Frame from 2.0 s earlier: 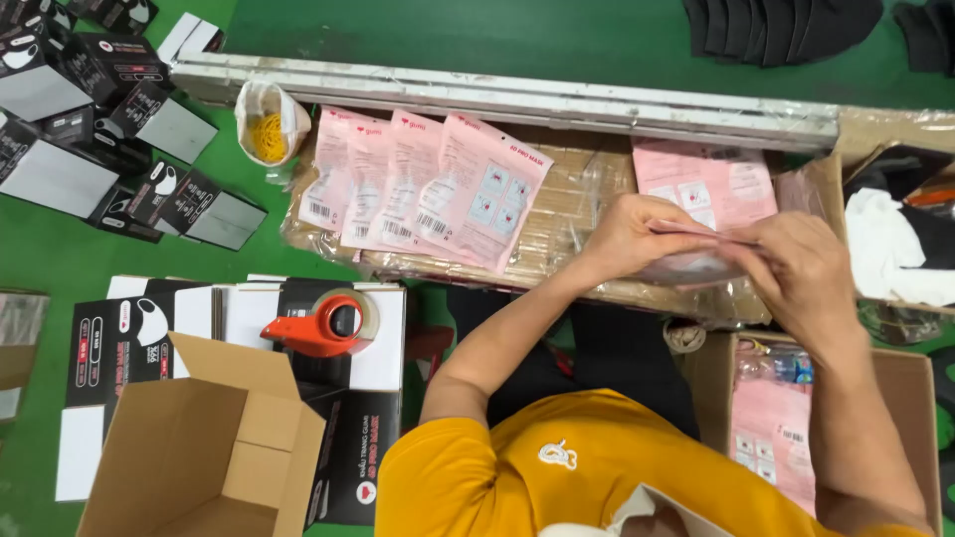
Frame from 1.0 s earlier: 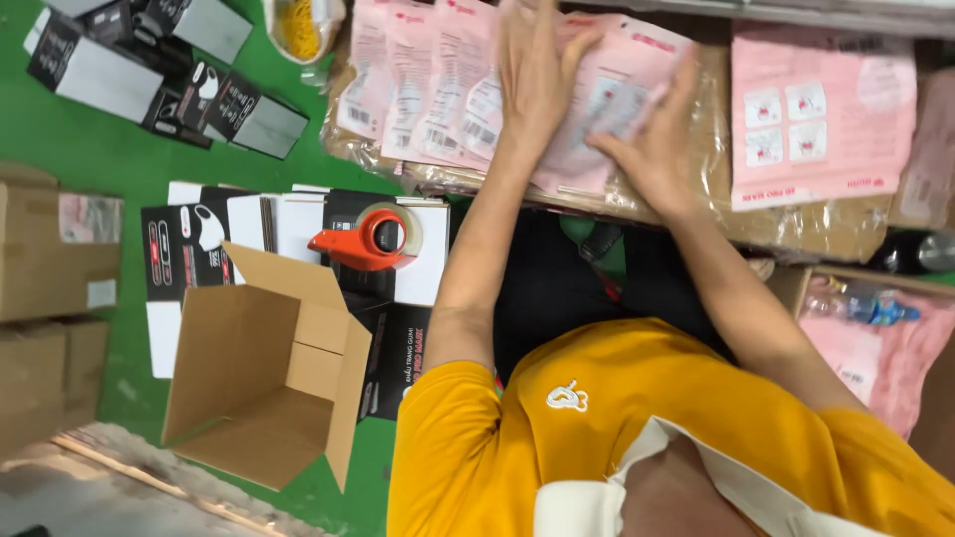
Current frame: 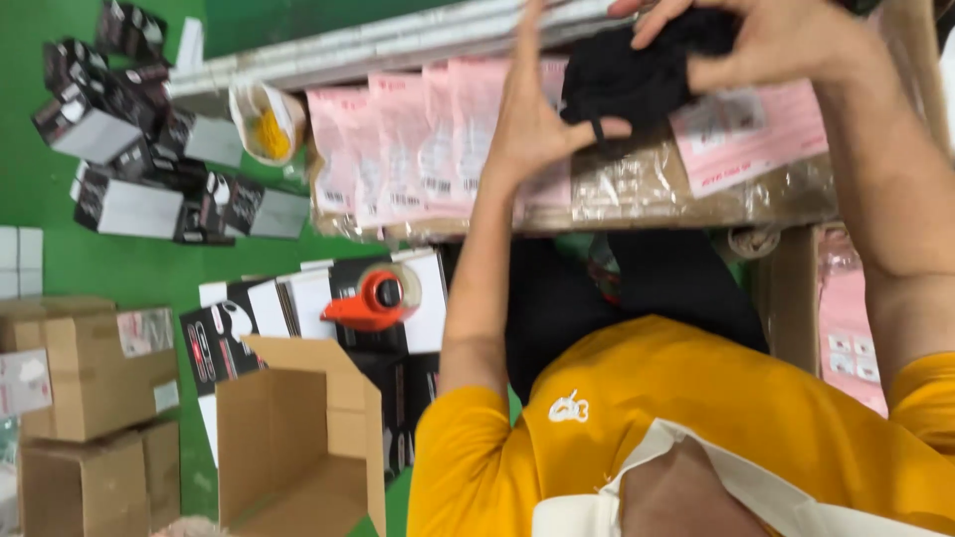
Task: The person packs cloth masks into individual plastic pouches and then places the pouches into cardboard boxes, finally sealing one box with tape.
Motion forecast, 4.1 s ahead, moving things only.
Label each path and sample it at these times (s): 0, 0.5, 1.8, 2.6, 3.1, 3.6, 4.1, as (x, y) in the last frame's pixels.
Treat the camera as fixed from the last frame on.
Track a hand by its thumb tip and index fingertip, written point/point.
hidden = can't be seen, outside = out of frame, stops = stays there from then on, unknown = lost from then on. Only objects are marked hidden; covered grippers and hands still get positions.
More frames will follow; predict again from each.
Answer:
pink mask pouch: (751, 131) (751, 131) (785, 98) (780, 185) (716, 183) (692, 195) (591, 176)
stack of black masks: (645, 72) (643, 162) (875, 138) (843, 141) hidden hidden hidden
left hand: (620, 116)/outside (641, 185)/(601, 106) (791, 109)/(798, 89) (808, 163)/(828, 91) (782, 151)/(774, 103) (763, 129)/(759, 108) (580, 106)/(589, 99)
right hand: (678, 59)/(644, 21) (643, 177)/(655, 96) (864, 138)/(925, 106) (850, 185)/(852, 139) (807, 136)/(797, 125) (791, 128)/(798, 125) (837, 87)/(877, 25)

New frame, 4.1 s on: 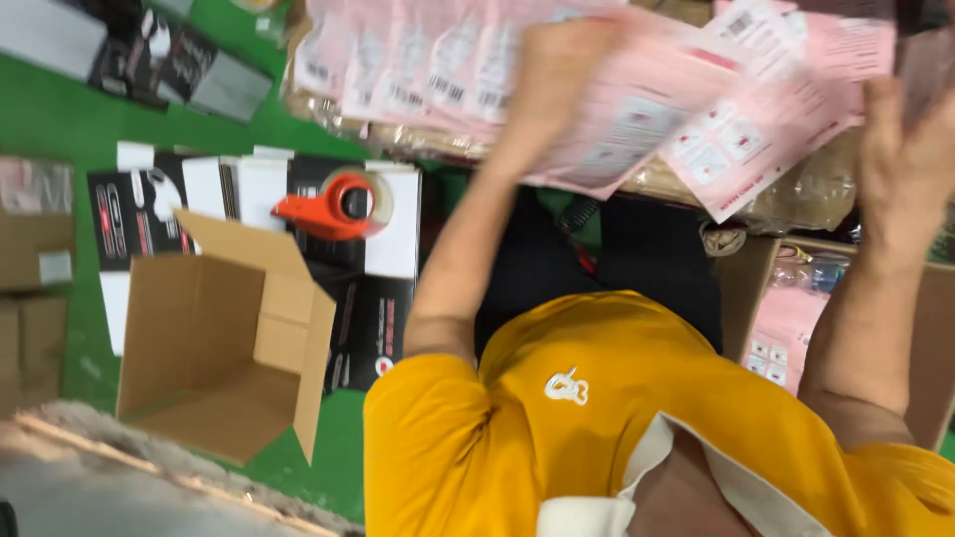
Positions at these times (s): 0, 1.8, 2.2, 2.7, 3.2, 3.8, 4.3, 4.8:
pink mask pouch: (515, 52) (515, 52) (515, 52) (515, 52) (552, 36) (601, 13) (571, 38) (296, 313)
pink mask pouch: (634, 107) (605, 109) (615, 119) (587, 48) (552, 71) (614, 67) (607, 70) (257, 299)
pink mask pouch: (452, 60) (452, 60) (452, 60) (452, 60) (510, 32) outside (559, 15) (325, 295)
left hand: (624, 39)/(633, 37) (588, 21)/(598, 54) (594, 22)/(608, 48) outside (555, 48)/(502, 9) (589, 136)/(482, 31) (594, 131)/(497, 50) (209, 313)/(214, 280)
right hand: (869, 100)/(929, 46) (702, 17)/(736, 10) (705, 35)/outside (573, 85)/(628, 22) (550, 77)/(585, 10) (613, 122)/(638, 30) (621, 105)/(668, 30) (521, 197)/(514, 145)

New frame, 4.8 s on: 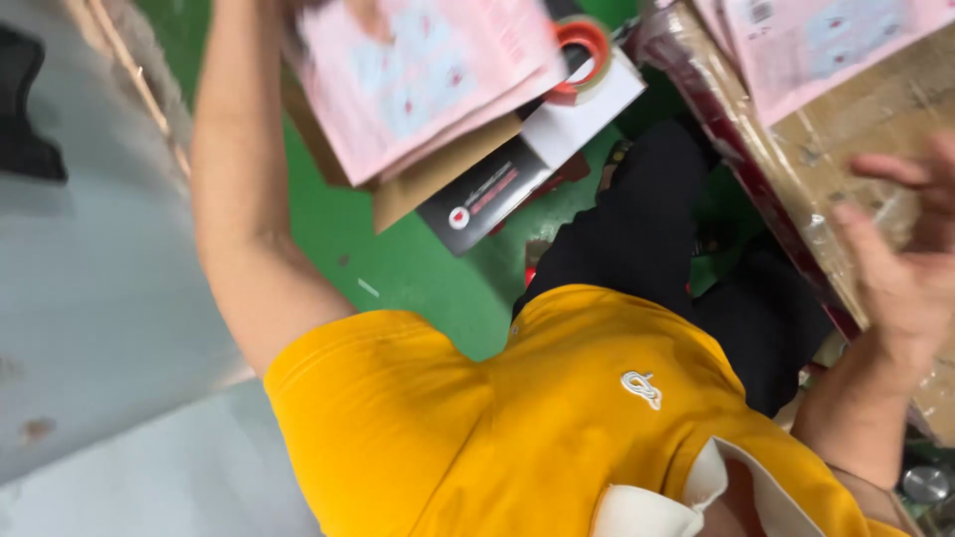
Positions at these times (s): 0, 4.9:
left hand: (386, 51)/(403, 22) (742, 168)/(784, 134)

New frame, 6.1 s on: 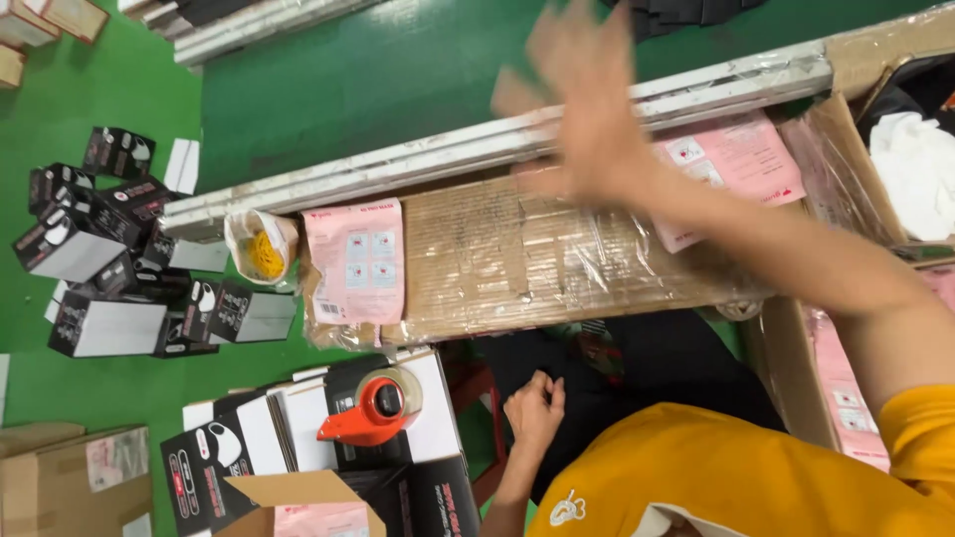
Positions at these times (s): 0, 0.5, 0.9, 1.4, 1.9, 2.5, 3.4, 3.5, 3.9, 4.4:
stack of black masks: (686, 12) outside outside (548, 268) (563, 268) (561, 255) (727, 333) (817, 343) (578, 261) (574, 295)
left hand: (558, 377)/(547, 389) (540, 371)/(527, 388) (516, 267)/(432, 197) (541, 283)/(518, 239) (580, 298)/(495, 231) (572, 281)/(502, 229) (542, 342)/(506, 257) (504, 309)/(489, 254) (497, 299)/(563, 243) (576, 298)/(558, 273)

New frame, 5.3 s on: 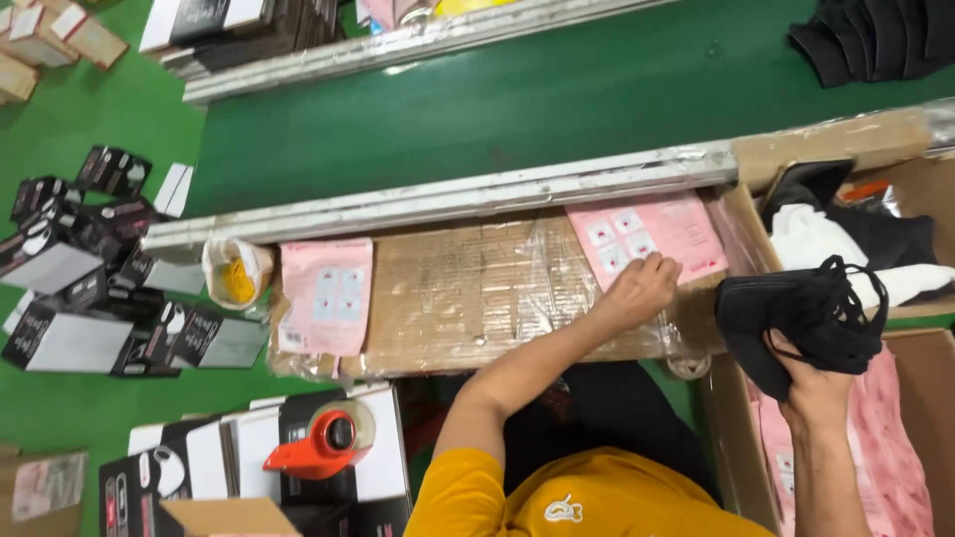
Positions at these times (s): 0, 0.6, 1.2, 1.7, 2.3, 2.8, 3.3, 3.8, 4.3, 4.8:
stack of black masks: (798, 321) (720, 259) (635, 278) (621, 282) hidden hidden hidden hidden hidden hidden
pink mask pouch: (649, 239) (615, 228) (589, 230) (565, 322) (578, 329) (539, 289) (345, 275) (336, 280) stops
stack of black masks: (873, 37) (873, 37) (873, 37) hidden hidden hidden hidden (673, 70) (481, 271) (502, 285)
left hand: (658, 273)/(664, 266) (648, 246)/(644, 240) (631, 280)/(584, 201) (595, 329)/(590, 270) (580, 313)/(575, 286) (530, 237)/(536, 252) (288, 229)/(233, 228) (450, 258)/(381, 217) (511, 306)/(443, 229) (522, 307)/(442, 237)
right hand: (765, 333)/(803, 292) (698, 269)/(712, 237) (653, 281)/(655, 261) (625, 324)/(617, 282) (598, 321)/(575, 307) (574, 283)/(583, 245) (628, 53)/(661, 66) (649, 82)/(633, 62) (517, 307)/(501, 227) (512, 276)/(518, 247)

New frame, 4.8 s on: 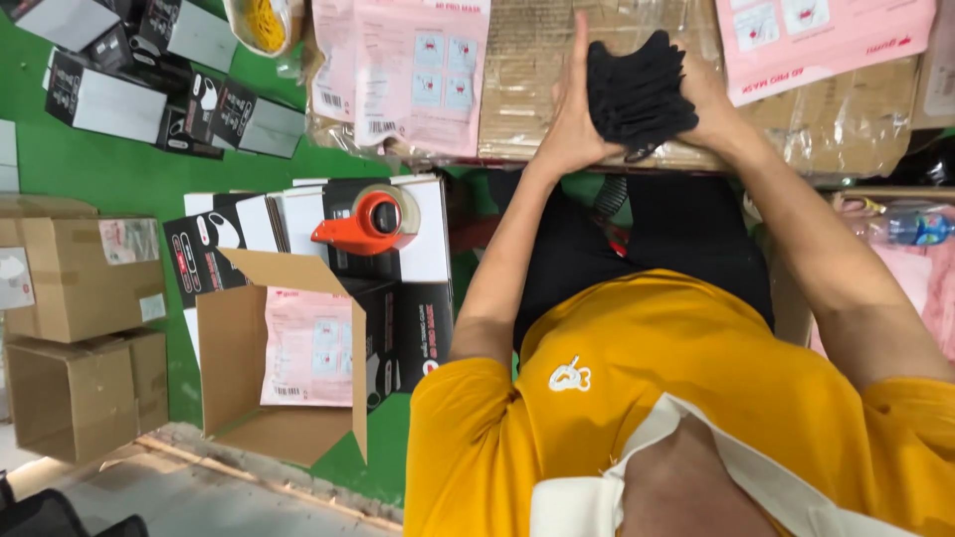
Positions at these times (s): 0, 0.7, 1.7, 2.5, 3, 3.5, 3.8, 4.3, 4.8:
stack of black masks: (640, 94) (679, 37) (710, 121) (925, 55) (854, 36) (847, 87) hidden hidden hidden
pink mask pouch: (821, 37) (821, 37) (821, 37) (762, 7) (753, 25) (780, 118) (778, 90) (755, 77) (494, 40)
left hand: (643, 136)/(565, 20) (518, 78)/(536, 45) (676, 150)/(707, 113) (821, 42)/(824, 32) (848, 55)/outside (792, 92)/(807, 38) (770, 69)/(768, 42) (752, 57)/(759, 47) (508, 17)/outside
right hand: (636, 94)/(656, 53) (705, 29)/outside (676, 154)/(719, 63) (889, 59)/(922, 23) (845, 74)/(874, 31) (826, 106)/(814, 55) (796, 119)/(785, 114) (782, 60)/(812, 65) outside

